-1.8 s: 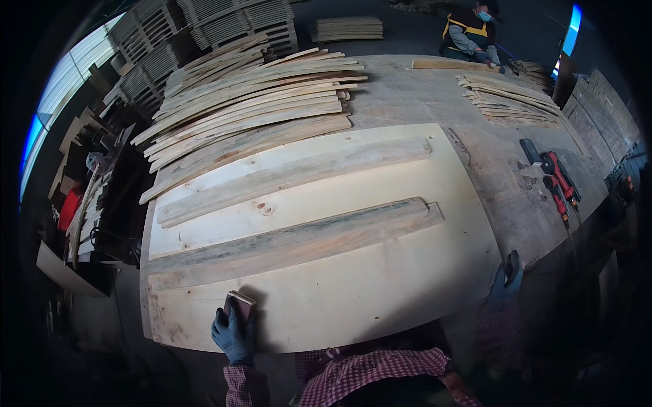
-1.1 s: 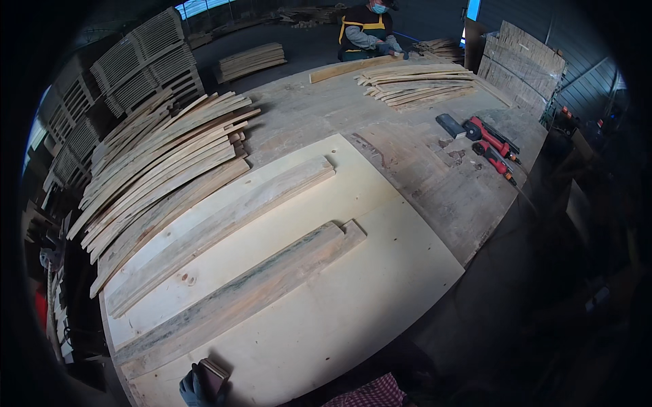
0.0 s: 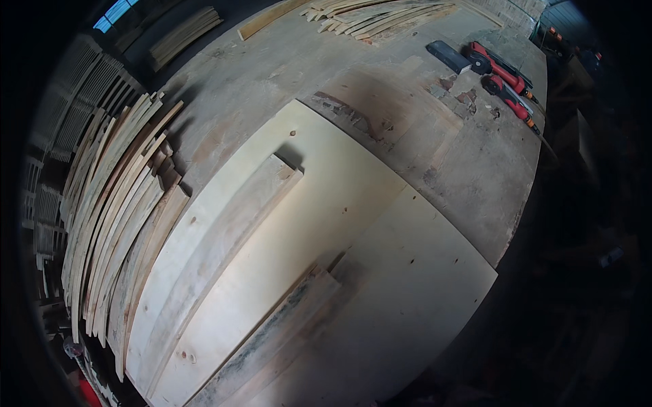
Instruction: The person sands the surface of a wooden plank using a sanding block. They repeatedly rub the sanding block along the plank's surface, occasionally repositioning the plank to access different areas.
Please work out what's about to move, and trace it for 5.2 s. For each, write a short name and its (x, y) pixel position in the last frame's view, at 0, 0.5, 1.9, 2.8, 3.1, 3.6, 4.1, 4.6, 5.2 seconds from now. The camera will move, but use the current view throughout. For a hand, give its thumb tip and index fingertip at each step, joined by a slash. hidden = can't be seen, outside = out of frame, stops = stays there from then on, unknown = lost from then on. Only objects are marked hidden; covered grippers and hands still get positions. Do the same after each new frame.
dark gray-stained wooden plank: (250, 344) (250, 344) (219, 356) (208, 353) (227, 360) (279, 381) (276, 380) (280, 384) (277, 386)
left hand: outside outside outside outside/(215, 403) outside outside outside outside outside
right hand: (445, 321)/(440, 319) (447, 322)/(443, 319) (265, 357)/(223, 334) (262, 358)/(220, 327) (294, 363)/(262, 342) (360, 372)/(317, 363) (347, 358)/(313, 353) stops

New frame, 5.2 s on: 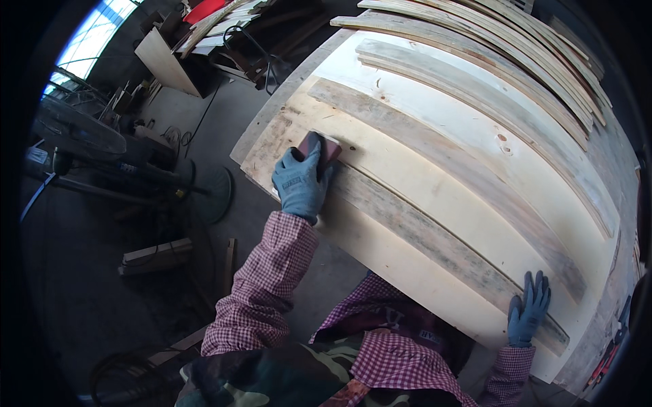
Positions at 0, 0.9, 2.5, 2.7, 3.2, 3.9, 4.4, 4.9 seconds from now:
red sanding block: (318, 152) (468, 275) (342, 155) (470, 242) (343, 165) (312, 141) (335, 167) (491, 271)
dark gray-stained wooden plank: (420, 230) (424, 229) (429, 241) (426, 226) (431, 239) (420, 228) (416, 230) (428, 231)
left hand: (330, 167)/(317, 138) (454, 294)/(486, 259) (355, 186)/(361, 136) (459, 259)/(481, 219) (343, 189)/(341, 139) (312, 159)/(306, 119) (333, 188)/(333, 138) (486, 287)/(505, 251)

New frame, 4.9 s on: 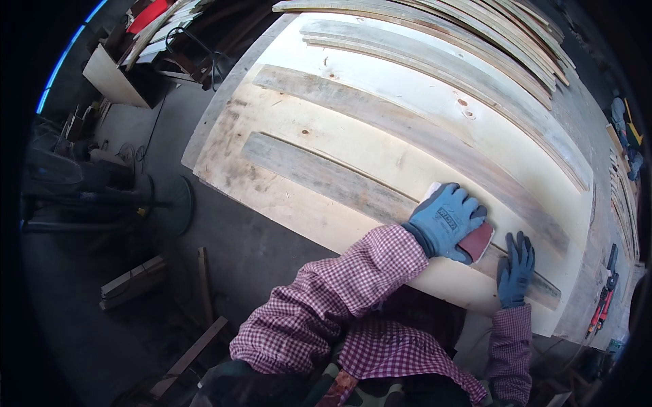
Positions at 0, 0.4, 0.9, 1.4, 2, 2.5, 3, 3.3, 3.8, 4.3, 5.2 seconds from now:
red sanding block: (470, 237) (319, 139) (410, 212) (477, 263) (400, 207) (470, 258) (423, 231) (358, 187) (531, 285) (375, 208) (491, 287)
dark gray-stained wooden plank: (395, 206) (401, 219) (424, 229) (409, 217) (404, 207) (390, 210) (388, 205) (398, 212) (415, 222) (431, 229) (423, 229)
left hand: (467, 255)/(481, 215) (326, 168)/(315, 116) (406, 240)/(416, 179) (470, 293)/(494, 244) (315, 153)/(317, 125) stops
right hand: (505, 260)/(512, 235) (502, 257)/(508, 233) (507, 259)/(515, 236) (514, 261)/(530, 237) (396, 233)/(393, 201) (457, 282)/(464, 253) (419, 262)/(418, 230) (358, 216)/(355, 183) (520, 300)/(538, 279) (370, 235)/(370, 204) (486, 308)/(495, 281)

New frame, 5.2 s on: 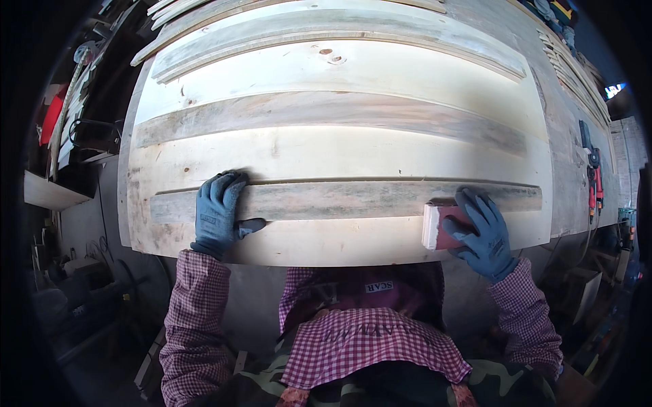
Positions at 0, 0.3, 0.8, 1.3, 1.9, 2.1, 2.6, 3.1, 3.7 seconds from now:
red sanding block: (447, 226) (335, 233) (404, 230) (424, 224) (432, 203) (501, 200) (400, 184) (378, 187) (398, 168)
dark gray-stained wooden plank: (344, 199) (349, 195) (339, 198) (333, 198) (374, 195) (377, 194) (367, 190) (393, 184) (395, 186)
left hand: (264, 222)/(241, 178) (268, 219)/(245, 174) (267, 220)/(242, 177) (270, 223)/(245, 177) (255, 220)/(235, 179) (256, 218)/(237, 180) (254, 221)/(232, 180) (301, 224)/(289, 167) (334, 214)/(313, 167)
right hand: (453, 249)/(448, 219) (350, 254)/(328, 232) (418, 258)/(401, 228) (433, 250)/(419, 220) (437, 231)/(432, 197) (495, 224)/(498, 196) (394, 210)/(399, 175) (363, 211)/(369, 178) (398, 195)/(401, 166)

